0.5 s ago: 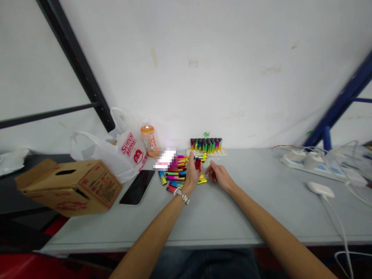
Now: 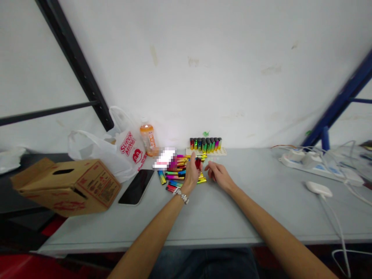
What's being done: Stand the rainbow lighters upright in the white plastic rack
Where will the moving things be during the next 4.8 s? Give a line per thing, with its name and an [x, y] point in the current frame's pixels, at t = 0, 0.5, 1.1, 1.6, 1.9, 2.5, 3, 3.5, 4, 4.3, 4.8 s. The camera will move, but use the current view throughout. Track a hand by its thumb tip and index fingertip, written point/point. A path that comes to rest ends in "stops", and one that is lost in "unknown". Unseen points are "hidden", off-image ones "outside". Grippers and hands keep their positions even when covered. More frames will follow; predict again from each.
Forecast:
red metallic lighter: [199, 162] [200, 159] [195, 146] stops
blue and gold lighter: hidden hidden hidden hidden [189, 166] [195, 160] [195, 169] [192, 164] [193, 166] [193, 163] [194, 166]
right hand: [209, 162]/[205, 171] [203, 157]/[204, 155] [195, 144]/[194, 143] [194, 143]/[195, 143] [195, 143]/[196, 142] [200, 159]/[199, 161] [198, 164]/[196, 162] [203, 162]/[202, 162] [202, 162]/[203, 166] [204, 161]/[204, 166] [202, 162]/[202, 168]

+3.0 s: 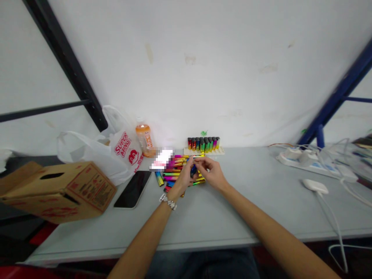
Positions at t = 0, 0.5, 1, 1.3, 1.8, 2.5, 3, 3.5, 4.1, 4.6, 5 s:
blue and gold lighter: [194, 170] [191, 164] [191, 167] [191, 163] [193, 167] [194, 157] [184, 144] stops
crimson and gold lighter: hidden hidden hidden hidden hidden hidden hidden hidden [190, 157] [193, 159] [194, 166]
left hand: [194, 157]/[199, 170] [198, 160]/[198, 166] [197, 163]/[195, 173] [197, 159]/[197, 166] [192, 159]/[193, 173] [187, 160]/[192, 164] [181, 169]/[185, 167] [181, 169]/[185, 168] [190, 161]/[190, 160] [199, 156]/[200, 161] [200, 161]/[200, 172]
right hand: [197, 164]/[195, 162] [201, 162]/[201, 162] [201, 163]/[202, 166] [202, 161]/[203, 166] [201, 162]/[201, 168] [197, 154]/[198, 150] [185, 141]/[183, 141] [183, 140]/[185, 140] [190, 149]/[190, 147] [208, 155]/[202, 168] [207, 156]/[201, 170]

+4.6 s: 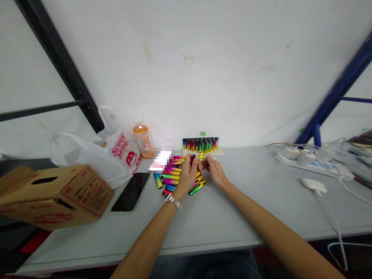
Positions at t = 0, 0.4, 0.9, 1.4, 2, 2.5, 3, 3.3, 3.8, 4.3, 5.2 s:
crimson and gold lighter: [193, 160] [194, 168] [192, 166] [194, 165] [193, 167] [188, 148] [184, 148] stops
left hand: [199, 157]/[200, 162] [200, 163]/[199, 174] [197, 159]/[197, 171] [200, 159]/[201, 168] [189, 155]/[197, 168] [193, 172]/[192, 175] [195, 179]/[193, 178] [195, 179]/[191, 177] [196, 168]/[195, 169] unknown
right hand: [208, 156]/[202, 169] [207, 157]/[201, 171] [206, 157]/[199, 171] [206, 157]/[202, 173] [194, 166]/[195, 162] [188, 146]/[189, 144] [184, 144]/[184, 145] [183, 143]/[185, 143] [194, 158]/[193, 161] [205, 158]/[198, 169] [203, 159]/[198, 173]

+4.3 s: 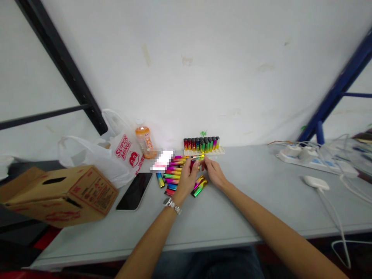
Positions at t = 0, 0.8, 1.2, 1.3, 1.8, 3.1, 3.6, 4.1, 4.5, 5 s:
magenta rainbow lighter: [191, 166] [192, 165] [193, 169] [192, 170] [192, 166] [189, 146] stops
green and gold lighter: hidden hidden hidden hidden hidden [191, 171] [190, 163] [191, 163] [189, 166] [187, 167]
right hand: [206, 157]/[199, 168] [203, 158]/[199, 172] [202, 159]/[197, 174] [202, 159]/[197, 172] [192, 161]/[193, 160] [189, 145]/[188, 142] [200, 156]/[196, 162] [205, 155]/[200, 166] [204, 157]/[199, 168] [203, 157]/[199, 169]

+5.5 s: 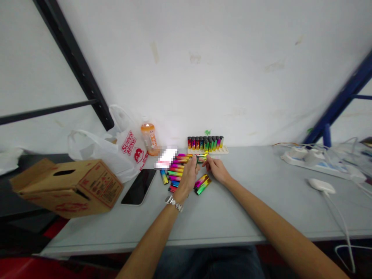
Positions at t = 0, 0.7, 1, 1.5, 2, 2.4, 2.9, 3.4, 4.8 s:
green and gold lighter: [196, 164] [196, 166] [194, 166] [195, 157] [188, 146] stops
iridescent metallic lighter: hidden hidden hidden hidden hidden hidden hidden [183, 165] [193, 167]
left hand: [198, 157]/[201, 164] [195, 155]/[198, 172] [192, 154]/[198, 169] [189, 154]/[192, 158] [188, 166]/[190, 167] [187, 169]/[190, 166] [183, 168]/[186, 165] [185, 163]/[184, 160] unknown
right hand: [207, 156]/[203, 168] [206, 156]/[202, 169] [206, 156]/[202, 167] [194, 153]/[195, 150] [189, 143]/[188, 143] [189, 141]/[189, 141] [189, 158]/[188, 152] [196, 167]/[199, 168] [199, 166]/[200, 171]

